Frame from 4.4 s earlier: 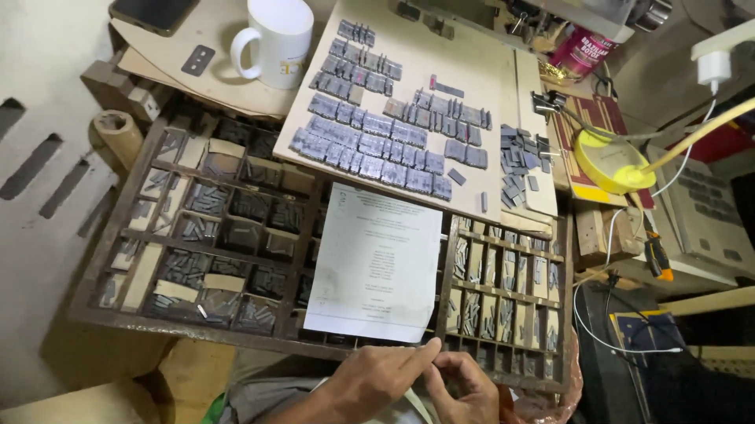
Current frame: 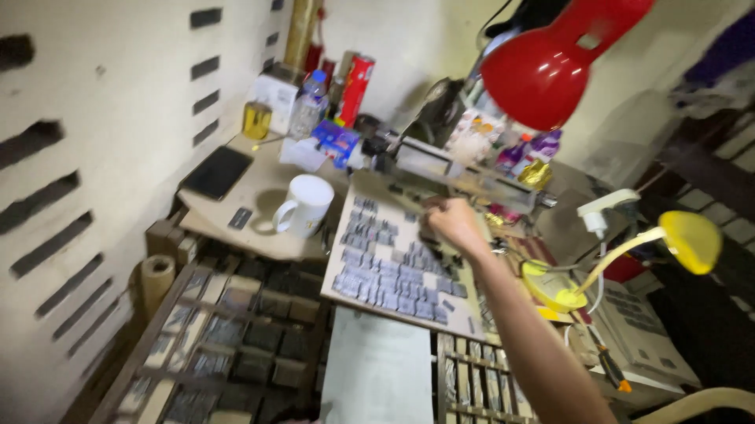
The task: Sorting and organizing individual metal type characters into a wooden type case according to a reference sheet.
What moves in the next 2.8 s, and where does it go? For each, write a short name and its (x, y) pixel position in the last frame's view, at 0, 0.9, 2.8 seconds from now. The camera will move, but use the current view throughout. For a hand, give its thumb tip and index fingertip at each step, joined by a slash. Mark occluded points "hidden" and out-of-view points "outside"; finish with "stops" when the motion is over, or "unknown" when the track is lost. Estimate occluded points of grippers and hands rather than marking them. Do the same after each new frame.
left hand: (331, 422)/outside outside outside
right hand: (428, 214)/(417, 212) outside outside

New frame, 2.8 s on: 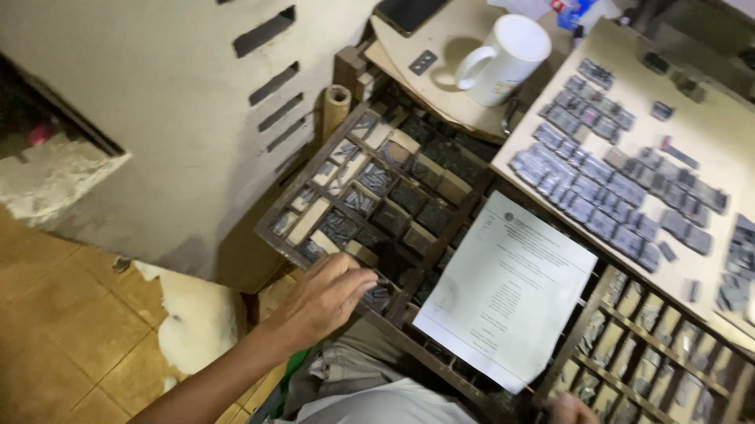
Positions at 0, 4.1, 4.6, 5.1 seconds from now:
right hand: (555, 393)/(553, 383) outside outside (714, 132)/(704, 127)

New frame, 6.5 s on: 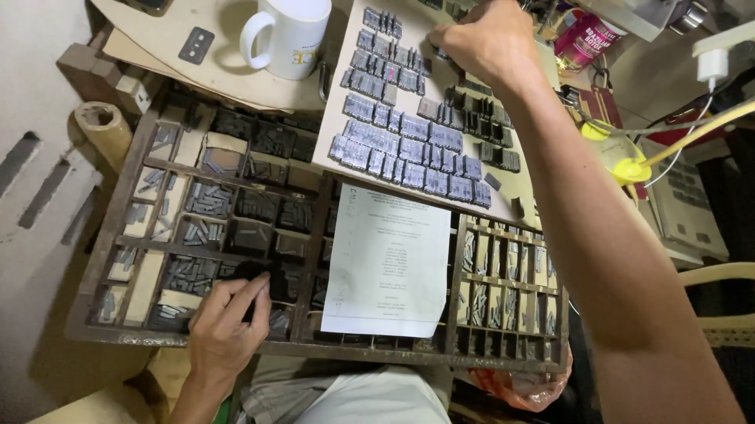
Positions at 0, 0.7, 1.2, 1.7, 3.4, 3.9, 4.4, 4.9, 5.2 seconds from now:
metal type piece: hidden hidden hidden hidden hidden hidden (330, 259) (418, 311) (427, 315)
left hand: (261, 285)/(266, 275) (274, 295)/(265, 294) (184, 262)/(184, 252) (158, 214)/(168, 205) (149, 211)/(143, 211) (157, 216)/(147, 220) (313, 257)/(328, 248) (411, 305)/(421, 299) (418, 327)/(426, 304)
right hand: (439, 36)/(460, 41) (468, 45)/(488, 21) unknown

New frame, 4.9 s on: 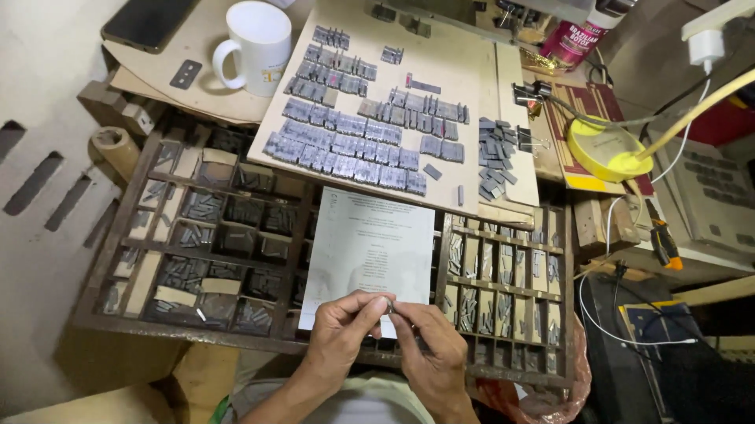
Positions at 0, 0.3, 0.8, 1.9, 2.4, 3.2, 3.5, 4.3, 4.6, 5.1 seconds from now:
metal type piece: hidden hidden hidden hidden hidden hidden hidden (533, 324) (525, 338) (452, 363)
left hand: (383, 302)/(397, 298) (387, 323)/(393, 300) (397, 376)/(389, 327) (367, 339)/(382, 323) (372, 332)/(380, 322) (390, 375)/(420, 349) (392, 356)/(419, 346) (427, 351)/(439, 326) (440, 357)/(457, 334) (446, 378)/(458, 352)
right hand: (392, 320)/(394, 302) (409, 321)/(401, 317) (465, 263)/(462, 245) (480, 207)/(493, 205) (465, 219)/(461, 202) (542, 300)/(533, 281) (555, 281)/(555, 267) (541, 330)/(538, 317) (534, 343)/(528, 335) (466, 366)/(454, 350)

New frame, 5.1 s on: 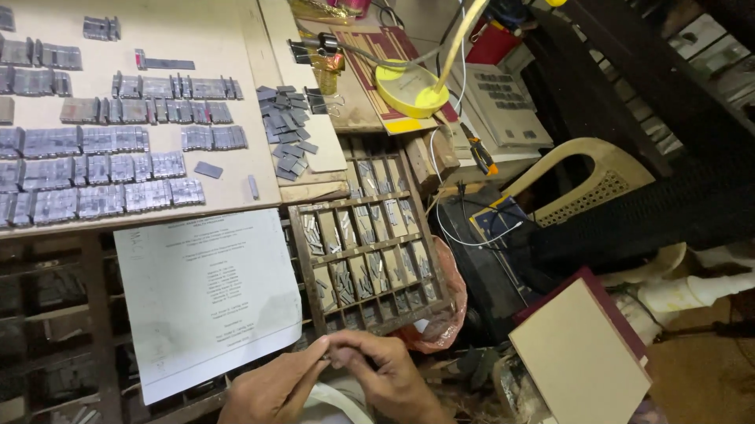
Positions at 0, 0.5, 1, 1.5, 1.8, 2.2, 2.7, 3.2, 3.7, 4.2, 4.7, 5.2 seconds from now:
metal type piece: (327, 352) (309, 349) (293, 346) (295, 350) (315, 366) (309, 361) (310, 360) hidden hidden hidden hidden hidden
metal type piece: hidden hidden hidden hidden hidden hidden hidden hidden (373, 324) (321, 358) hidden hidden
left hand: (326, 370)/(327, 340) (303, 360)/(307, 343) (295, 359)/(285, 330) (298, 360)/(289, 334) (319, 378)/(319, 344) (315, 370)/(312, 342) (315, 369)/(313, 345) (306, 366)/(314, 349) (309, 361)/(311, 343) (317, 367)/(313, 343) (295, 366)/(306, 345) (299, 353)/(292, 326)
right hand: (341, 348)/(326, 338) (438, 278)/(434, 269) (442, 277)/(436, 269) (428, 292)/(427, 283) (433, 291)/(431, 291) (437, 292)/(435, 285) (437, 294)/(435, 289) (421, 298)/(423, 291) (382, 322)/(379, 311) (333, 356)/(319, 351) (328, 287)/(329, 281) (301, 339)/(294, 340)

